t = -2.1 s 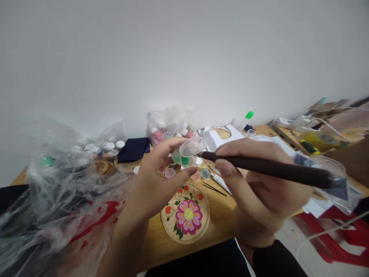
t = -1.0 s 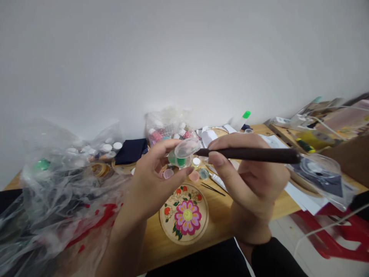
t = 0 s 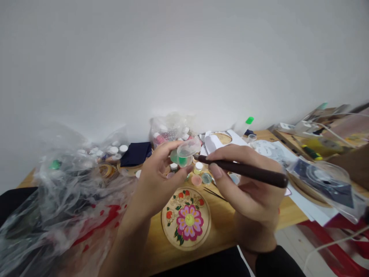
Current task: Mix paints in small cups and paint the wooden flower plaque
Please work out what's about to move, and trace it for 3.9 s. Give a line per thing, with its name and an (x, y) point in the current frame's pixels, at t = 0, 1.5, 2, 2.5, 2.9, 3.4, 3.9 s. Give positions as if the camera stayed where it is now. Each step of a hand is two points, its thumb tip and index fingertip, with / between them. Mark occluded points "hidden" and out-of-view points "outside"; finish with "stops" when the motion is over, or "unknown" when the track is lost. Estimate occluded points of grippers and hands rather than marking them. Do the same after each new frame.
dark-handled painting tool: (239, 168) (236, 164) (234, 163) (232, 164) (236, 163) (241, 165) (238, 168)
right hand: (212, 167)/(207, 164) (216, 160)/(210, 165) (213, 160)/(210, 168) (210, 160)/(207, 169) (214, 158)/(208, 164) (216, 160)/(211, 169) (214, 163)/(211, 171)

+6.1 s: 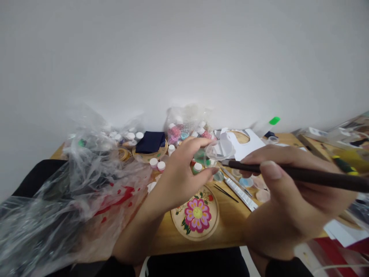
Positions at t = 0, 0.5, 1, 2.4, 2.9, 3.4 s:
dark-handled painting tool: hidden (289, 168) hidden (281, 170) (283, 172) (290, 165)

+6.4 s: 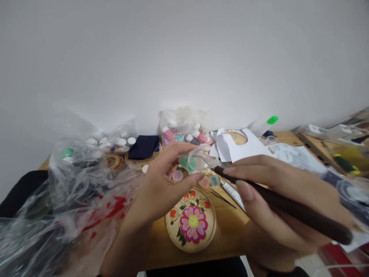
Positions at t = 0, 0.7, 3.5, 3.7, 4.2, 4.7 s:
small clear cup of green paint: (195, 161) (195, 157) (196, 157) (196, 159) (199, 196) outside
dark-handled painting tool: hidden (266, 195) (284, 212) (277, 205) outside hidden
left hand: (203, 174)/(201, 155) (200, 168)/(202, 151) (198, 168)/(197, 152) (197, 169)/(197, 152) (216, 218)/(203, 184) outside/(229, 273)

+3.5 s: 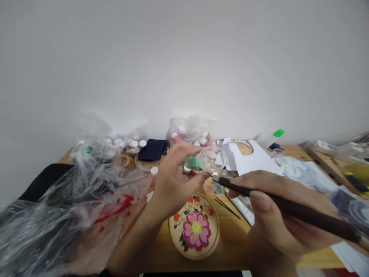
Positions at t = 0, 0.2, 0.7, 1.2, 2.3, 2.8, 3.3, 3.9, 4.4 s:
small clear cup of green paint: (206, 160) (206, 162) (207, 194) outside outside outside outside outside outside
dark-handled painting tool: (283, 205) (277, 200) outside hidden hidden hidden outside hidden hidden
left hand: (206, 171)/(207, 155) (206, 171)/(208, 155) (223, 216)/(212, 185) outside/(233, 274) outside outside outside/(236, 266) outside/(236, 273) outside/(237, 271)
right hand: (246, 189)/(231, 183) (241, 185)/(232, 182) (268, 254)/(256, 255) unknown

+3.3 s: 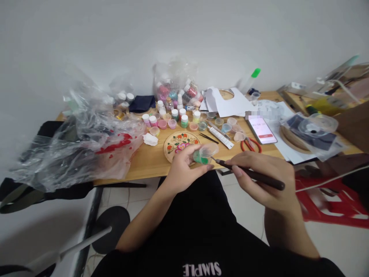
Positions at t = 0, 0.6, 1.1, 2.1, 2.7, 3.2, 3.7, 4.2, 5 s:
small clear cup of green paint: (205, 154) (204, 153) (204, 153) (202, 144) (205, 135) (205, 135) (205, 137) (203, 138) (200, 137)
dark-handled painting tool: (249, 172) (252, 172) (248, 172) (239, 149) (242, 135) (241, 134) (237, 138) (239, 136) (243, 146)
left hand: (214, 167)/(206, 147) (213, 166)/(205, 147) (211, 166)/(206, 147) (210, 153)/(203, 139) (213, 145)/(207, 133) (212, 146)/(208, 133) stops
right hand: (233, 168)/(229, 170) (234, 167)/(229, 168) (233, 166)/(228, 168) (226, 145)/(224, 149) (231, 133)/(229, 138) (229, 134)/(228, 140) (227, 135)/(225, 140) (226, 134)/(225, 140) (226, 140)/(226, 144)

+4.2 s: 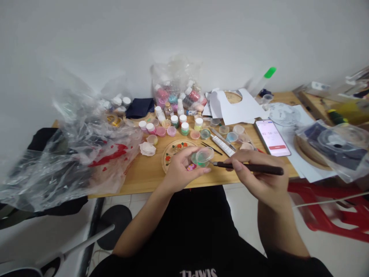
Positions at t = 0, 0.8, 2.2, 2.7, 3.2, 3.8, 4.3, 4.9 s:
small clear cup of green paint: (203, 157) (200, 159) (204, 158) (205, 161) (204, 162) (206, 165) stops
dark-handled painting tool: (247, 167) (252, 187) (254, 184) (260, 182) (260, 184) (264, 189) (260, 194) (261, 190)
left hand: (212, 171)/(204, 152) (211, 174)/(206, 154) (213, 173)/(207, 155) (212, 176)/(207, 156) (215, 176)/(209, 158) (214, 178)/(211, 158) (212, 178)/(212, 157) (213, 182)/(213, 159)
right hand: (230, 161)/(229, 170) (230, 175)/(230, 182) (232, 175)/(234, 183) (235, 175)/(236, 180) (237, 178)/(238, 183) (239, 180)/(238, 187) (240, 185)/(232, 184) (243, 184)/(234, 188)

